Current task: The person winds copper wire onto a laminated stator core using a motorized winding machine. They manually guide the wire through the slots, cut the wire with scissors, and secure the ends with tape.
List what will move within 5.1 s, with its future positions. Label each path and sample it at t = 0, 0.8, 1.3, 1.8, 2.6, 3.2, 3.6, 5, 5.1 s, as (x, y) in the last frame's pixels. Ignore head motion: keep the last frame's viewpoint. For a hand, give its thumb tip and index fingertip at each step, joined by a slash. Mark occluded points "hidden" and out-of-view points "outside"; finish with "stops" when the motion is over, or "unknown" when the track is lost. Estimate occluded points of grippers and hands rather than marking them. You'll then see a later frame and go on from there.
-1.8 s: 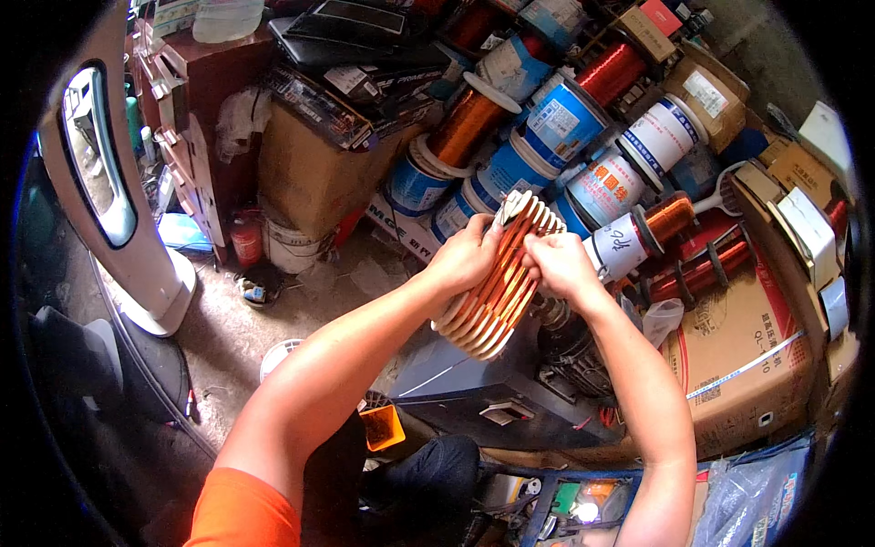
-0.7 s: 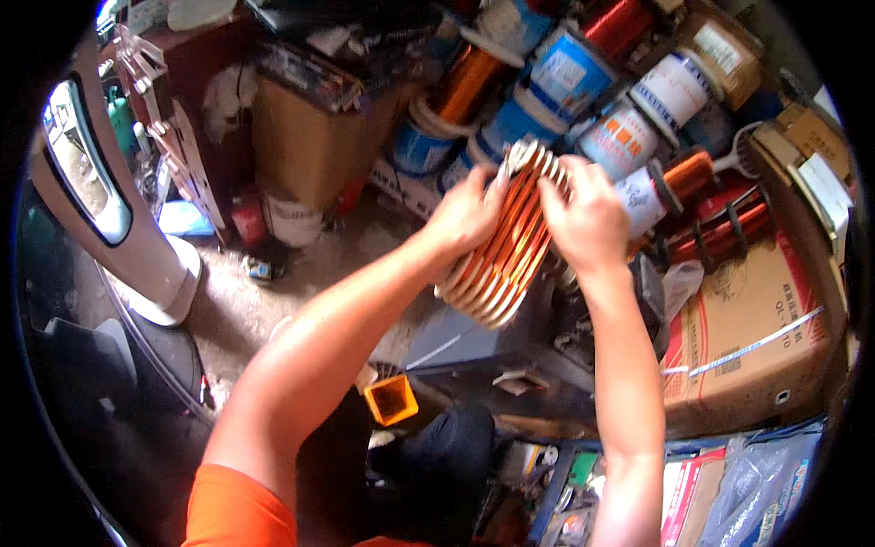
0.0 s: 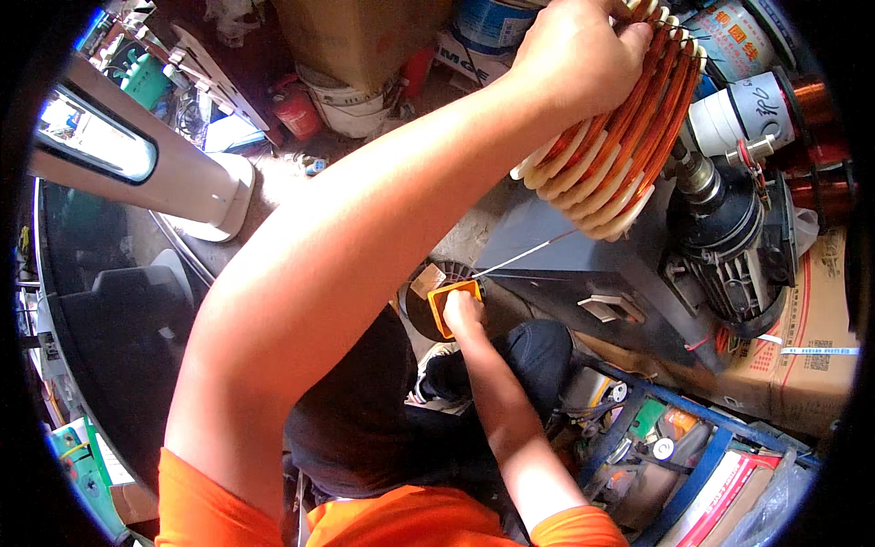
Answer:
cream slotted coil former wound with copper wire: (615, 126) (612, 128) (611, 129) (611, 127) (609, 129) (610, 132) (609, 129) (617, 106) (613, 105)
right hand: (450, 297)/(452, 298) (457, 312)/(461, 313) (461, 313)/(461, 311) (457, 323)/(458, 317) (459, 314)/(465, 315) (468, 309)/(472, 308) (472, 308)/(470, 310) (657, 88)/(663, 94) (661, 83)/(666, 94)

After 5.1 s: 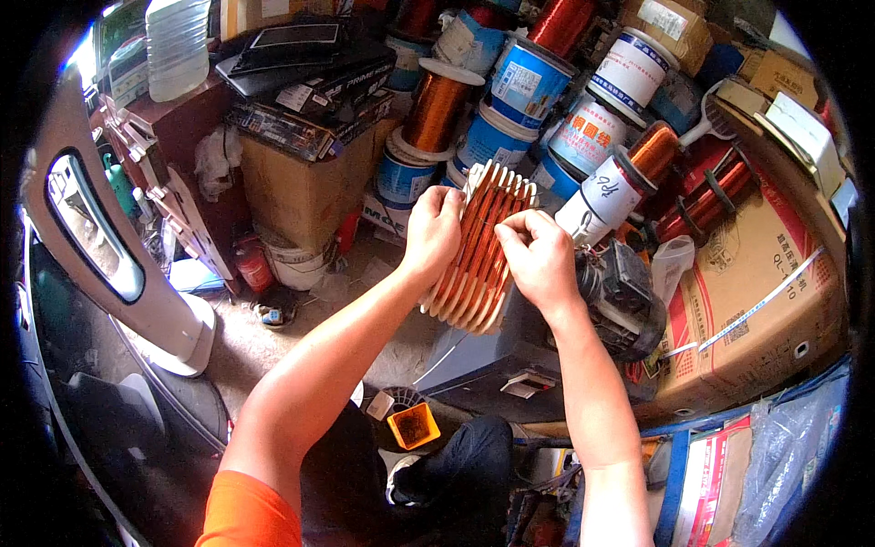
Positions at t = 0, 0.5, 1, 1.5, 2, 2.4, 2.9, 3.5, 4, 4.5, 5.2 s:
left hand: (457, 190)/(459, 198) (464, 200)/(463, 200) (467, 201)/(461, 197) (462, 198)/(461, 201) (474, 203)/(473, 198) (480, 209)/(474, 202) (471, 196)/(467, 194) stops
right hand: (502, 227)/(509, 231) (505, 212)/(510, 221) (499, 211)/(507, 216) (490, 212)/(494, 212) (487, 200)/(491, 206) (480, 194)/(481, 197) (492, 212)/(496, 212) (497, 209)/(480, 198) (493, 198)/(505, 211) stops

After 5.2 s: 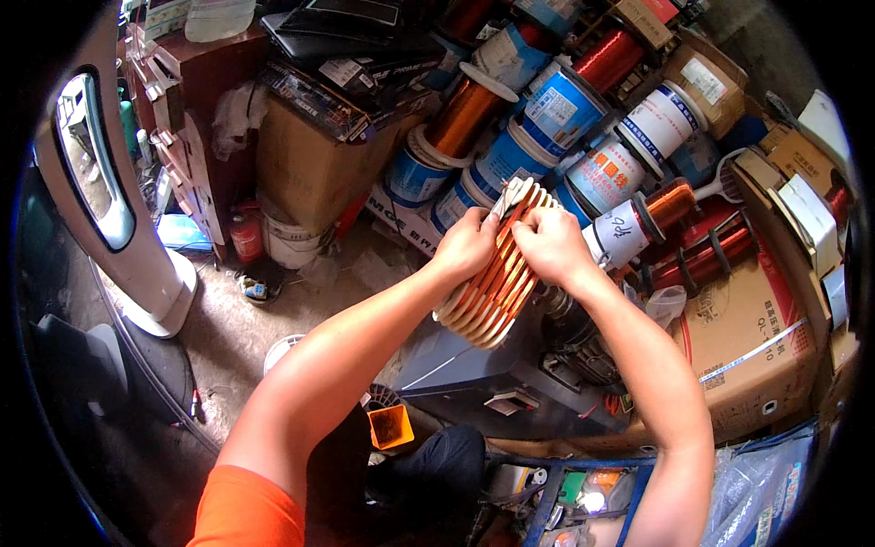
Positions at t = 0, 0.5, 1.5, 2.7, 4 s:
copper feed wire with white sleeve: (429, 373) (429, 373) (510, 402) (412, 306) (421, 373)
left hand: (493, 214)/(484, 216) (495, 216)/(487, 220) (509, 221)/(481, 212) (485, 226)/(452, 235) (445, 359)/(445, 327)
right hand: (518, 221)/(526, 233) (522, 226)/(541, 231) (538, 357)/(530, 358) (441, 332)/(435, 327) (429, 377)/(424, 375)

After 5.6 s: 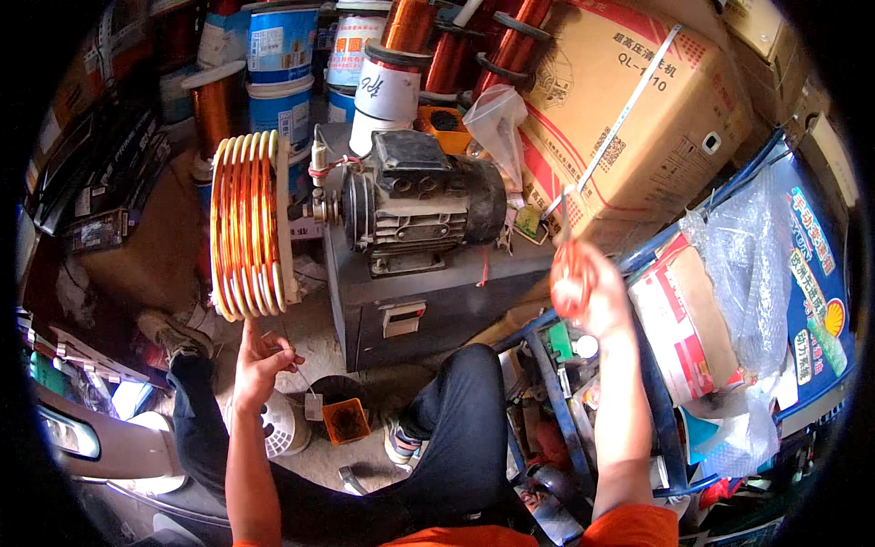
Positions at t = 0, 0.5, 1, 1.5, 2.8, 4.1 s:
cream slotted coil former wound with copper wire: (252, 226) (236, 237) (237, 237) (236, 236) (240, 212) (240, 212)
orange-handled scissors: (569, 276) (367, 380) (330, 365) (330, 363) (524, 238) (523, 243)
copper feed wire with white sleeve: (301, 375) (303, 387) (302, 388) (301, 387) (318, 392) (330, 322)
left hand: (289, 353)/(258, 301) (300, 356)/(266, 299) (303, 359)/(270, 301) (304, 357)/(272, 301) (310, 386)/(303, 368) (283, 334)/(271, 327)
right hand: (564, 281)/(559, 243) (377, 391)/(366, 366) (338, 373)/(331, 352) (338, 376)/(331, 354) (528, 228)/(532, 224) (361, 343)/(354, 350)

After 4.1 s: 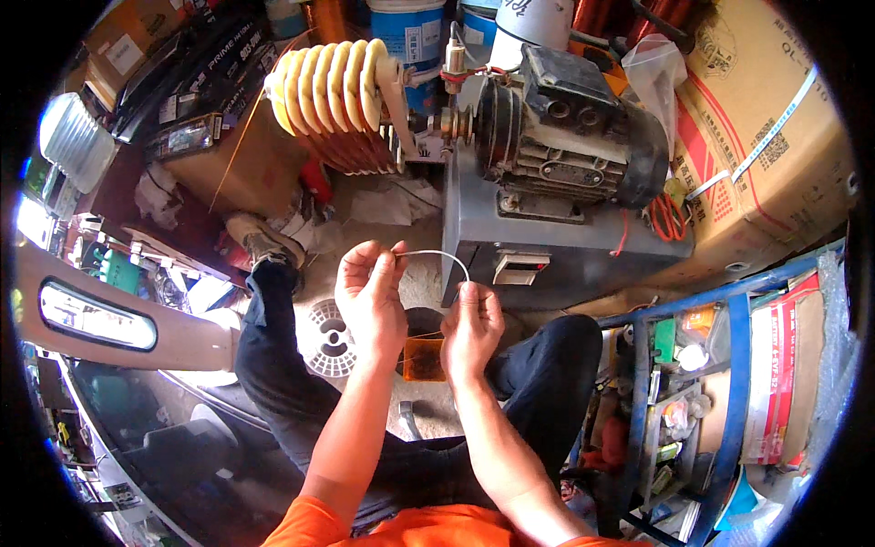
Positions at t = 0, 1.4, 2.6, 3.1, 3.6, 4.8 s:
cream slotted coil former wound with copper wire: (339, 105) (339, 105) (339, 105) (339, 105) (336, 109) (350, 135)
small orange plastic bin of wire ties: (424, 360) (424, 360) (503, 385) (697, 184) (688, 180) (688, 180)
copper feed wire with white sleeve: (440, 254) (495, 194) (503, 229) stops
left hand: (382, 257)/(369, 246) (469, 243)/(474, 221) (348, 253)/(343, 219) (223, 67)/(241, 53) (288, 93)/(290, 88) (392, 226)/(297, 145)
right hand: (468, 284)/(459, 289) (526, 212)/(519, 229) (533, 367)/(540, 368) (716, 189)/(713, 190) (504, 187)/(508, 184) (467, 402)/(455, 374)

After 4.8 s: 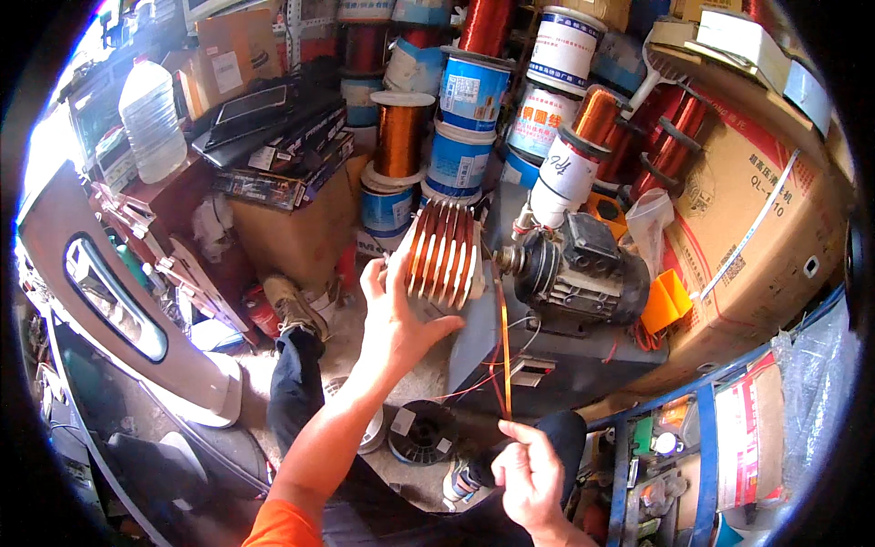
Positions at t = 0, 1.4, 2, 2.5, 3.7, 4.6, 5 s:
cream slotted coil former wound with copper wire: (443, 252) (441, 237) (444, 222) (450, 237) (438, 239) stops
left hand: (453, 324)/(401, 247) (477, 261)/(480, 251) (481, 236)/(479, 223) (478, 274)/(476, 267) (469, 286)/(464, 279) (479, 289)/(468, 261) (468, 307)/(461, 271)
right hand: (510, 445)/(497, 430) (473, 529)/(460, 526) (509, 546)/(496, 540) (670, 184)/(662, 154) (504, 262)/(495, 236) (501, 272)/(515, 280) (486, 299)/(471, 291)

